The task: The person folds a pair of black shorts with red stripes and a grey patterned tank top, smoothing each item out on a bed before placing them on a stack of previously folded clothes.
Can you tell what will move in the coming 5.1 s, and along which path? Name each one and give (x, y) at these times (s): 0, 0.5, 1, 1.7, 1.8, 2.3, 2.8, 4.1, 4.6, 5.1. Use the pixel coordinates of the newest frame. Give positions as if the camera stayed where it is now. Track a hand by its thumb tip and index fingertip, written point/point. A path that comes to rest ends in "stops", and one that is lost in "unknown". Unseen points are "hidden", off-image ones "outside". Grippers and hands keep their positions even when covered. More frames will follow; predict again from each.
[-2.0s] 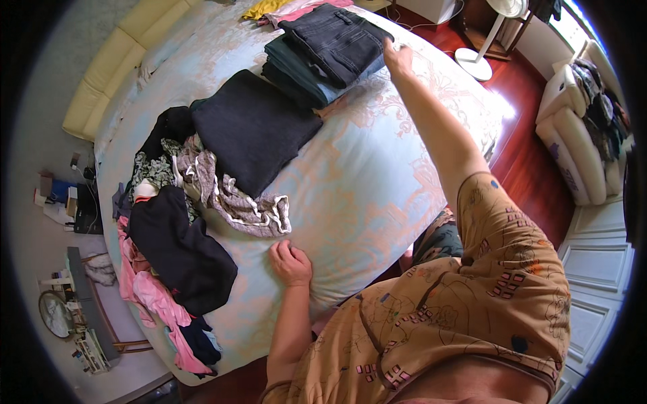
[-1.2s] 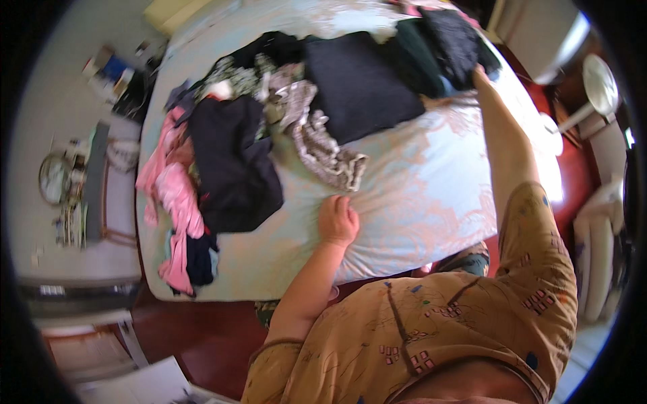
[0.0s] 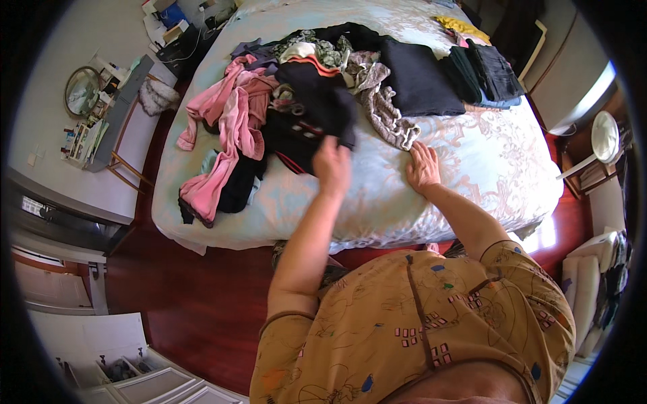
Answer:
black jacket with red and orange striped trim: (311, 116) (381, 182) (415, 191) (407, 192) (403, 192) (432, 193) (398, 184) (407, 192) (443, 172) (436, 208)
pink floral scarf: (284, 99) (284, 99) (375, 140) (292, 94) stops
left hand: (346, 147)/(344, 143) (426, 251)/(427, 242) (384, 185)/(386, 152) (294, 159)/(302, 136) (314, 195)/(336, 174) (285, 154)/(291, 142) (309, 178)/(300, 161) (357, 157)/(361, 148) (273, 114)/(285, 80) (467, 113)/(463, 45)
right hand: (411, 165)/(412, 147) (423, 194)/(409, 198) (481, 219)/(473, 215) (521, 214)/(514, 212) (518, 213)/(512, 211) (575, 181)/(569, 178) (466, 182)/(471, 160) (497, 149)/(493, 144) (579, 128)/(571, 119) (492, 119)/(480, 138)

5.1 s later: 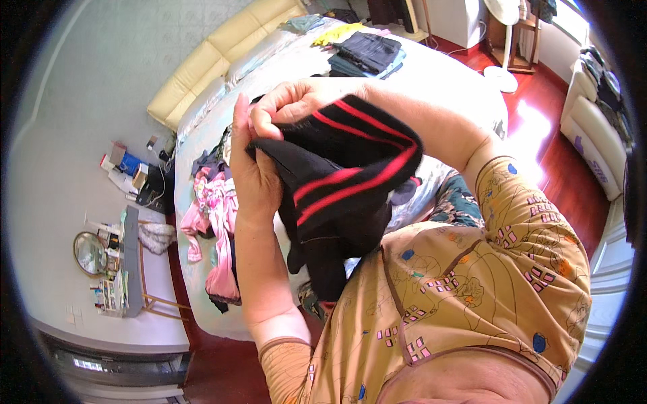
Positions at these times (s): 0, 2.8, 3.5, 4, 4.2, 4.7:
black jacket with red and orange striped trim: (339, 187) (297, 94) (384, 118) (326, 193) (329, 184) (334, 183)
left hand: (262, 133)/(243, 102) (254, 214)/(248, 214) (310, 248)/(302, 233) (316, 294)/(308, 266) (310, 295)/(307, 269) (312, 306)/(321, 289)
right hand: (269, 124)/(274, 138) outside outside (298, 161)/(282, 160) (365, 144)/(369, 139) (388, 159)/(392, 159)

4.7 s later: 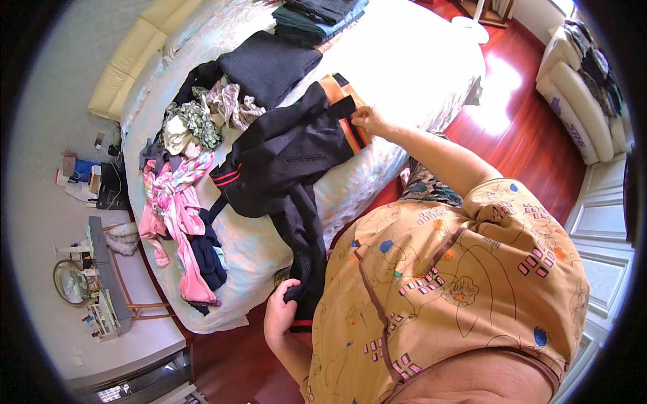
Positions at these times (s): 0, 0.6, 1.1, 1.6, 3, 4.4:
left hand: (289, 305)/(295, 285) (292, 302)/(296, 280) (288, 302)/(288, 279) (287, 304)/(287, 279) (267, 304)/(252, 276) (278, 298)/(281, 288)
right hand: (349, 123)/(354, 123) (309, 109)/(304, 107) (336, 89)/(345, 93) (344, 105)/(346, 115) (337, 105)/(339, 106) (364, 126)/(368, 122)

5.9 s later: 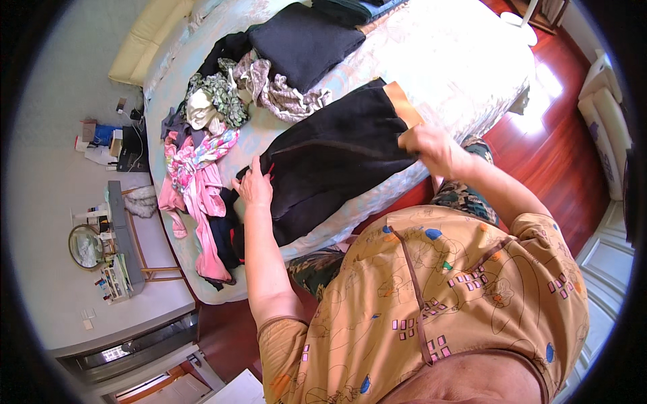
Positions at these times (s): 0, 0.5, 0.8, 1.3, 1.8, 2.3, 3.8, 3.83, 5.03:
black jacket with red and orange striped trim: (323, 162) (341, 158) (342, 154) (341, 164) (342, 161) (337, 166) (337, 153) (337, 153) (322, 162)
left hand: (265, 176)/(257, 160) (284, 161)/(285, 158) (283, 153)/(279, 149) (284, 156)/(285, 140) (285, 171)/(278, 164) (279, 177)/(262, 184) (289, 160)/(263, 151) (286, 161)/(260, 151) (257, 229)/(248, 215)
right hand: (416, 151)/(409, 148) (412, 131)/(404, 123) (406, 90)/(397, 84) (398, 124)/(391, 116) (382, 93)/(378, 86) (381, 89)/(383, 83) (394, 111)/(384, 90) (394, 110)/(384, 89) (349, 170)/(335, 159)

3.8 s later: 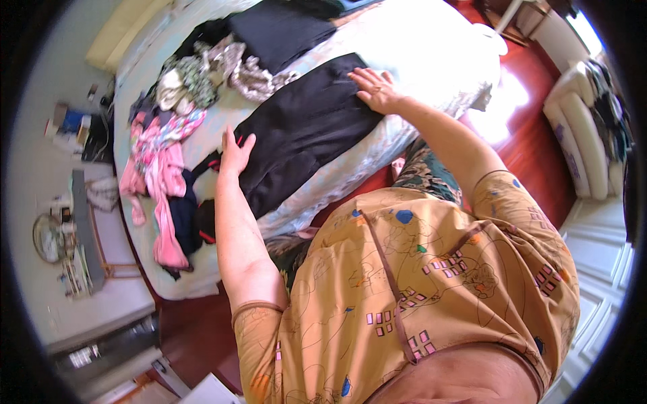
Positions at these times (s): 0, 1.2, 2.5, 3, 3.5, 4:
black jacket with red and orange striped trim: (301, 131) (286, 138) (303, 125) (300, 128) (306, 131) (307, 127)
left hand: (251, 136)/(227, 127) (218, 205)/(210, 191) (248, 99)/(249, 96) (299, 189)/(286, 180) (309, 206)/(283, 187) (278, 110)/(276, 109)
right hand: (358, 93)/(351, 74) (311, 147)/(298, 137) (324, 105)/(309, 129) (315, 132)/(312, 121) (333, 114)/(322, 120) (311, 89)/(321, 82)

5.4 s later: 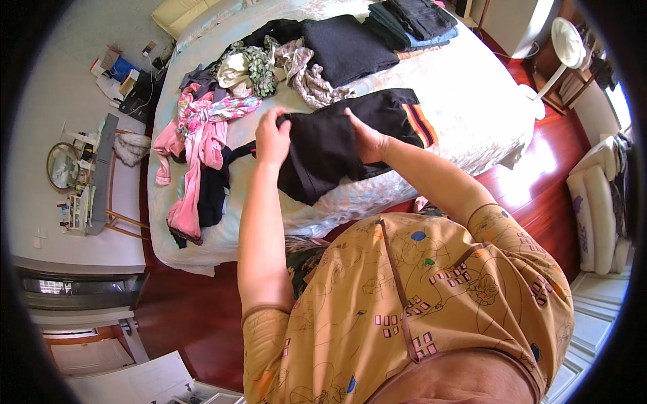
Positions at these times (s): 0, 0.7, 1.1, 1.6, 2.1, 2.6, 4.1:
left hand: (287, 123)/(280, 109) (296, 166)/(293, 173) (297, 155)/(294, 158) (295, 147)/(295, 154) (321, 171)/(303, 165) (307, 149)/(299, 150) (310, 171)/(290, 167)
right hand: (345, 108)/(318, 137) (341, 136)/(332, 144) (344, 150)/(340, 145) (352, 122)/(349, 124) (317, 134)/(297, 132) (329, 117)/(319, 118) (297, 135)/(296, 120)

